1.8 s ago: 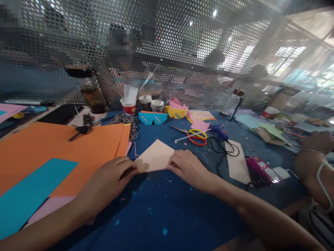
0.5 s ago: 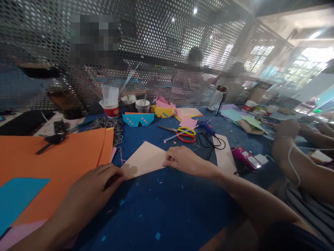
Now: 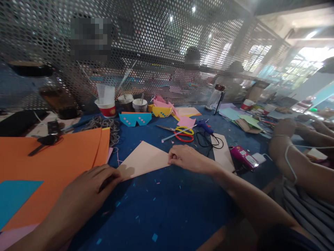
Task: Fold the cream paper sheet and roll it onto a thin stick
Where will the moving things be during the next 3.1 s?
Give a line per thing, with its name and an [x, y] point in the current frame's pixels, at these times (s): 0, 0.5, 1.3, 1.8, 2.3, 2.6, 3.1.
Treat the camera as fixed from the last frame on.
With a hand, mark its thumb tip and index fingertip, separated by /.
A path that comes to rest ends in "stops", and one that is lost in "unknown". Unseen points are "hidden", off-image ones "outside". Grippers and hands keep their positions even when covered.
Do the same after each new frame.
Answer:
left hand: [122, 176]/[119, 179] [122, 175]/[119, 179] [121, 175]/[123, 179] [114, 185]/[135, 179] [132, 191]/[142, 175] [133, 191]/[144, 174] [133, 191]/[144, 173]

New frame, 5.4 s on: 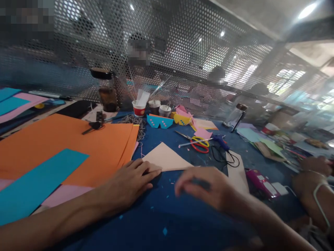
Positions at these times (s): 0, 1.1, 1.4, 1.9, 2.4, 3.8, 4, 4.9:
left hand: [151, 182]/[161, 173] [152, 183]/[159, 173] [152, 183]/[159, 173] [152, 183]/[159, 173] [151, 183]/[159, 172] [149, 183]/[156, 173] [148, 183]/[152, 175] [144, 183]/[145, 175]
right hand: [178, 176]/[174, 179] [164, 169]/[166, 169] [167, 170]/[167, 168] [171, 170]/[169, 168] [173, 170]/[170, 168] [186, 169]/[179, 168] [187, 169]/[180, 168] [191, 168]/[183, 167]

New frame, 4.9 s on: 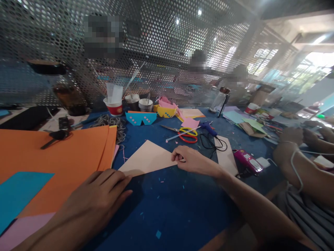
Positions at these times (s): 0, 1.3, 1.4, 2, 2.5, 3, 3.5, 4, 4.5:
left hand: [131, 190]/[133, 180] [121, 194]/[129, 178] [120, 194]/[127, 178] [114, 191]/[115, 187] [115, 186]/[115, 185] [124, 182]/[130, 175] [129, 174]/[132, 174] [132, 174]/[131, 175] [132, 170]/[131, 172]
right hand: [181, 162]/[174, 162] [184, 159]/[177, 158] [185, 159]/[177, 158] [186, 160]/[178, 158] [175, 158]/[170, 159] [162, 168]/[163, 166] [163, 167]/[164, 168] [162, 166]/[164, 167] [161, 162]/[167, 162]

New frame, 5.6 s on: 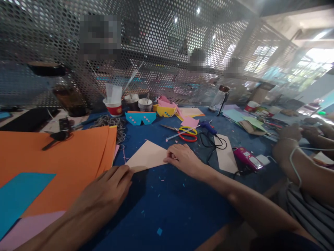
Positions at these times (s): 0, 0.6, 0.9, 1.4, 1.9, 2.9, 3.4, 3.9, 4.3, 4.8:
left hand: [129, 179]/[133, 174] [137, 185]/[144, 169] [139, 187]/[144, 169] [140, 189]/[146, 169] [140, 186]/[149, 168] stops
right hand: [164, 160]/[169, 159] [164, 158]/[172, 159] [166, 158]/[173, 159] [171, 155]/[172, 157] [169, 154]/[172, 157] [179, 156]/[178, 158] [170, 156]/[169, 157] [152, 167]/[152, 165] [151, 167]/[152, 166] [162, 164]/[161, 162]

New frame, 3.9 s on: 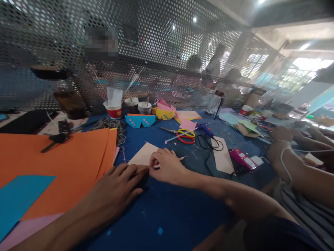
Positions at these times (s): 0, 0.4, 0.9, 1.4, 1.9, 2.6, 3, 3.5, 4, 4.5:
left hand: [142, 186]/[150, 169] [141, 186]/[150, 169] [142, 187]/[149, 170] [141, 187]/[149, 169] [141, 187]/[149, 169] [140, 188]/[148, 170] [137, 190]/[145, 171] [139, 192]/[144, 173] [123, 189]/[126, 184] [129, 175]/[129, 177]
right hand: [151, 169]/[152, 167] [151, 169]/[152, 168] [162, 166]/[161, 165] [174, 163]/[172, 162] [178, 162]/[175, 161] [181, 160]/[176, 161] [184, 159]/[178, 159] [165, 173]/[161, 170] [169, 165]/[167, 164] [169, 164]/[169, 167]

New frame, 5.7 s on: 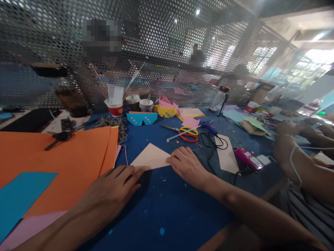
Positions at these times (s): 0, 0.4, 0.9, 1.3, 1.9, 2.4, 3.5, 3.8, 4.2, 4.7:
left hand: [135, 181]/[145, 169] [145, 189]/[149, 171] [143, 189]/[148, 171] [141, 192]/[141, 174] [124, 180]/[126, 179] [128, 175]/[130, 175] [124, 175]/[134, 173] [129, 183]/[141, 172] [144, 187]/[146, 175] [142, 188]/[147, 174]
right hand: [171, 161]/[168, 162] [156, 183]/[151, 173] [153, 184]/[152, 172] [170, 174]/[166, 166] [173, 163]/[175, 163] [173, 163]/[172, 166] [169, 160]/[170, 162] [168, 161]/[170, 162] [162, 172]/[157, 170] [152, 180]/[150, 173]

